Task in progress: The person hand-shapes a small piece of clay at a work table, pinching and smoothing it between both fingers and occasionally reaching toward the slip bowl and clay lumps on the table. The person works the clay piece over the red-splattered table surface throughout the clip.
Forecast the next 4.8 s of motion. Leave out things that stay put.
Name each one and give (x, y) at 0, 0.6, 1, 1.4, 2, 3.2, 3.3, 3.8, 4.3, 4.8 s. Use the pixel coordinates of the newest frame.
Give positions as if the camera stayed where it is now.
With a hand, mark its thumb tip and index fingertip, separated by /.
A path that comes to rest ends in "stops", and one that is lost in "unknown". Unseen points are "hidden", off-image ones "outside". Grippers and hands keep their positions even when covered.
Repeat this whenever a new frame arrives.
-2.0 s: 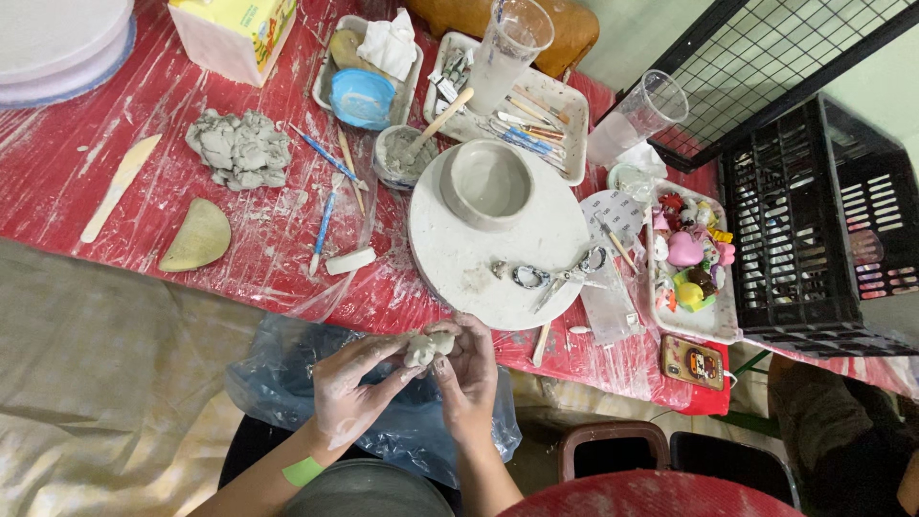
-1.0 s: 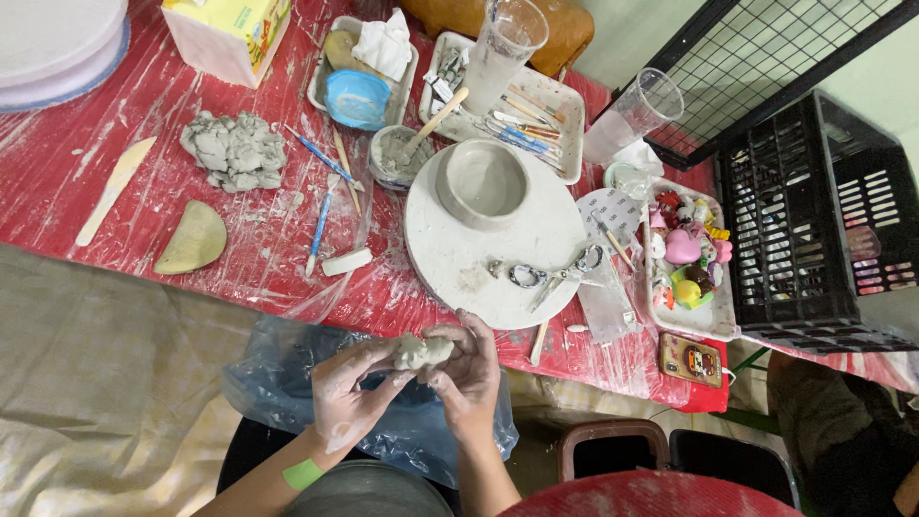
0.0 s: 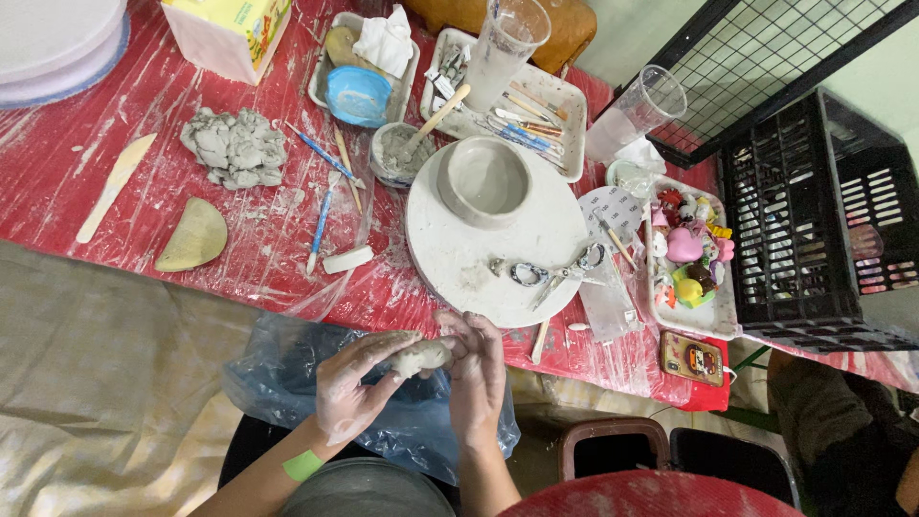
small grey clay figure: (424, 356) (419, 365) (418, 364) (419, 368) (423, 370) (400, 337) (396, 334) (372, 315) (367, 310) (318, 296)
left hand: (405, 367)/(404, 335) (410, 374)/(407, 338) (407, 370)/(406, 331) (406, 376)/(415, 344) (411, 379)/(414, 340) (396, 350)/(405, 294) (388, 346)/(403, 292) (358, 327)/(379, 294) (359, 324)/(381, 304) (317, 316)/(328, 292)
right hand: (468, 360)/(470, 323) (425, 379)/(449, 360) (429, 369)/(446, 354) (428, 376)/(440, 365) (423, 391)/(443, 354) (424, 385)/(437, 348) (462, 339)/(467, 320) (494, 276)/(503, 258) (494, 286)/(492, 260) (400, 286)/(401, 253)

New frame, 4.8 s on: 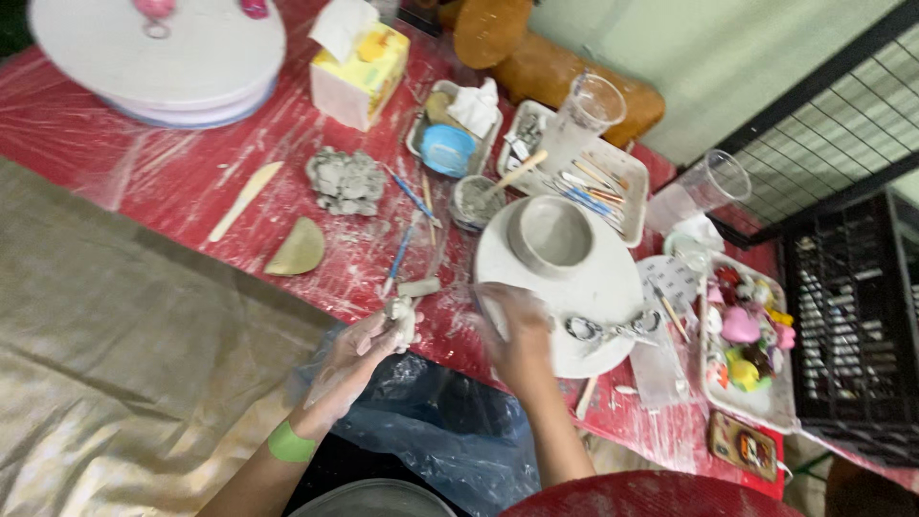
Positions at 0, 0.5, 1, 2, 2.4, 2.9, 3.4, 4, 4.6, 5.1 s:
small grey clay figure: (401, 319) (211, 295) (325, 309) (433, 357) (433, 355) (444, 362) (449, 361) (446, 363) (441, 361) (438, 358)
olive half-round sponge: (297, 248) (282, 240) (404, 296) (484, 375) (473, 379) (480, 375) (487, 372) (487, 371) (482, 384) (483, 386)
left hand: (397, 336)/(408, 316) (215, 314)/(212, 278) (314, 320)/(332, 293) (427, 367)/(439, 349) (426, 365)/(440, 344) (446, 372)/(450, 374) (446, 371)/(453, 369) (452, 381)/(446, 364) (442, 381)/(439, 343) (438, 377)/(438, 342)
right hand: (474, 320)/(480, 292) (258, 251)/(281, 207) (400, 287)/(402, 264) (466, 384)/(463, 382) (469, 386)/(464, 380) (475, 382)/(469, 375) (484, 368)/(477, 368) (480, 369)/(490, 353) (476, 377)/(478, 367) (477, 379)/(484, 364)

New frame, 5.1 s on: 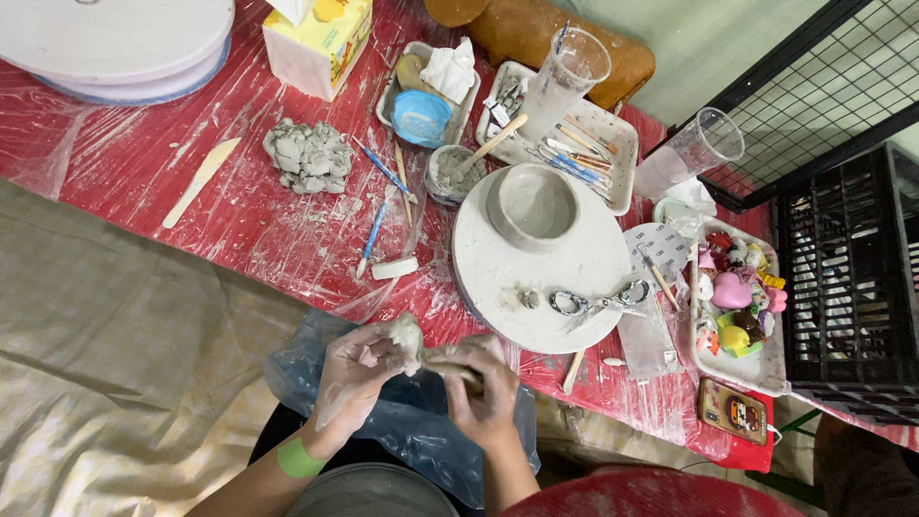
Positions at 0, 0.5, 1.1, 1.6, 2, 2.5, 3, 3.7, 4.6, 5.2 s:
small grey clay figure: (406, 343) (409, 342) (420, 347) (415, 343) (408, 336) (412, 342) (401, 338) (398, 351) (406, 355) (344, 318)
olive half-round sponge: (455, 371) (454, 378) (466, 369) (455, 389) (451, 377) (447, 381) (455, 377) (469, 356) (464, 369) (415, 233)
left hand: (406, 364)/(406, 326) (415, 373)/(404, 331) (411, 364)/(419, 326) (414, 364)/(419, 334) (418, 358)/(415, 332) (414, 356)/(406, 314) (408, 354)/(395, 305) (410, 366)/(363, 292) (410, 364)/(366, 294) (351, 339)/(340, 260)
right hand: (446, 365)/(451, 350) (443, 368)/(449, 353) (454, 363)/(473, 343) (445, 381)/(453, 371) (442, 375)/(455, 370) (436, 370)/(458, 375) (449, 366)/(474, 359) (474, 340)/(486, 326) (459, 365)/(476, 344) (381, 305)/(384, 271)

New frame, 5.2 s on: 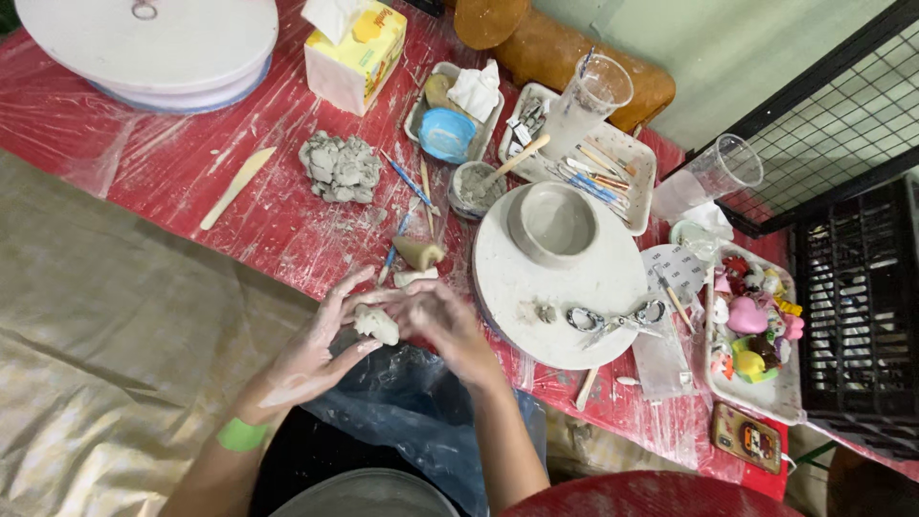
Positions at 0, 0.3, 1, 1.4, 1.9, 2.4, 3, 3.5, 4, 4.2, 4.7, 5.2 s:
small grey clay figure: (375, 325) (382, 337) (425, 353) (431, 352) (434, 349) (444, 348) (451, 347) (446, 356) (445, 354) (441, 360) (458, 352) (458, 360)
left hand: (380, 346)/(374, 269) (388, 358)/(376, 266) (410, 369)/(425, 324) (428, 383)/(431, 325) (430, 380)/(431, 322) (433, 379)/(437, 325) (437, 369)/(443, 318) (433, 373)/(448, 330) (433, 364)/(440, 335) (434, 368)/(441, 343) (442, 380)/(440, 355) (451, 384)/(435, 343)
right hand: (408, 314)/(412, 282) (408, 351)/(410, 317) (432, 358)/(433, 343) (457, 340)/(443, 346) (453, 345)/(449, 336) (446, 355)/(452, 324) (463, 346)/(454, 324) (454, 365)/(451, 338) (449, 363)/(448, 335) (458, 354)/(448, 342) (459, 364)/(480, 321) (467, 356)/(467, 332)

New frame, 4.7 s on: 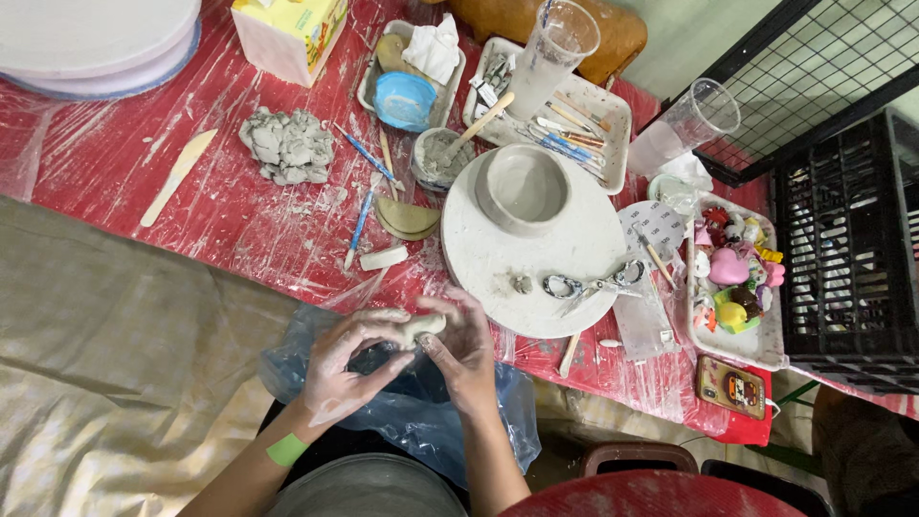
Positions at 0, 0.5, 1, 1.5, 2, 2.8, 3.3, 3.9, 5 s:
small grey clay figure: (421, 329) (423, 336) (424, 338) (423, 336) (423, 339) (418, 332) (399, 330) (407, 333) (421, 349)
left hand: (406, 359)/(400, 333) (416, 363)/(393, 321) (416, 358)/(391, 330) (417, 357)/(388, 334) (419, 355)/(390, 339) (400, 354)/(381, 306) (386, 319)/(399, 292) (392, 345)/(395, 306) (405, 363)/(396, 337)
right hand: (423, 341)/(443, 294) (433, 331)/(432, 306) (432, 330)/(443, 289) (440, 331)/(445, 288) (430, 330)/(446, 284) (427, 341)/(443, 296) (411, 344)/(413, 318) (427, 358)/(428, 323) (437, 359)/(428, 325)

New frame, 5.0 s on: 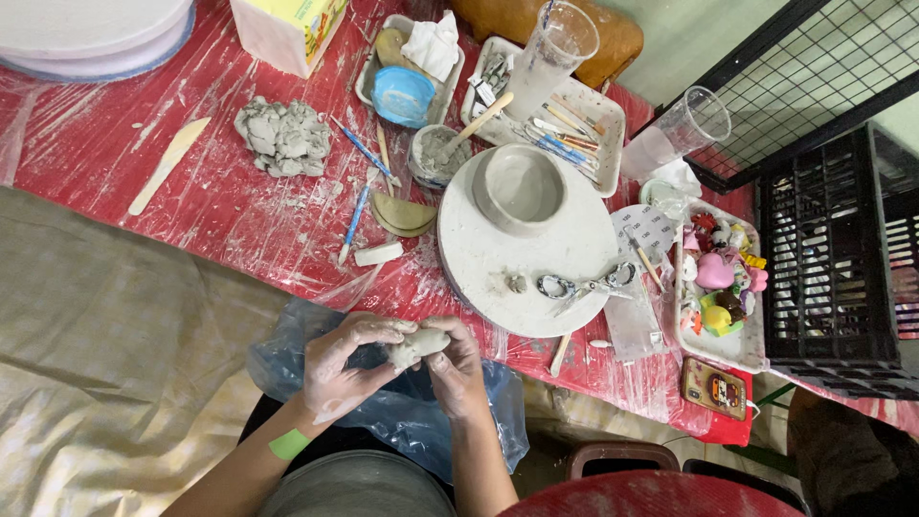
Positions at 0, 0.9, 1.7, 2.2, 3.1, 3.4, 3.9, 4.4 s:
small grey clay figure: (418, 346) (412, 327) (416, 327) (424, 328) (310, 206) (297, 144) (310, 92) (258, 68)
left hand: (402, 360)/(395, 334) (414, 348)/(398, 301) (406, 342)/(401, 311) (415, 344)/(411, 313) (315, 234)/(284, 182) (298, 175)/(269, 128) (315, 125)/(299, 85) (275, 97)/(230, 49)
right hand: (434, 356)/(424, 322) (432, 343)/(430, 313) (429, 344)/(437, 332) (430, 344)/(444, 334) (553, 44)/(561, 9) outside outside outside

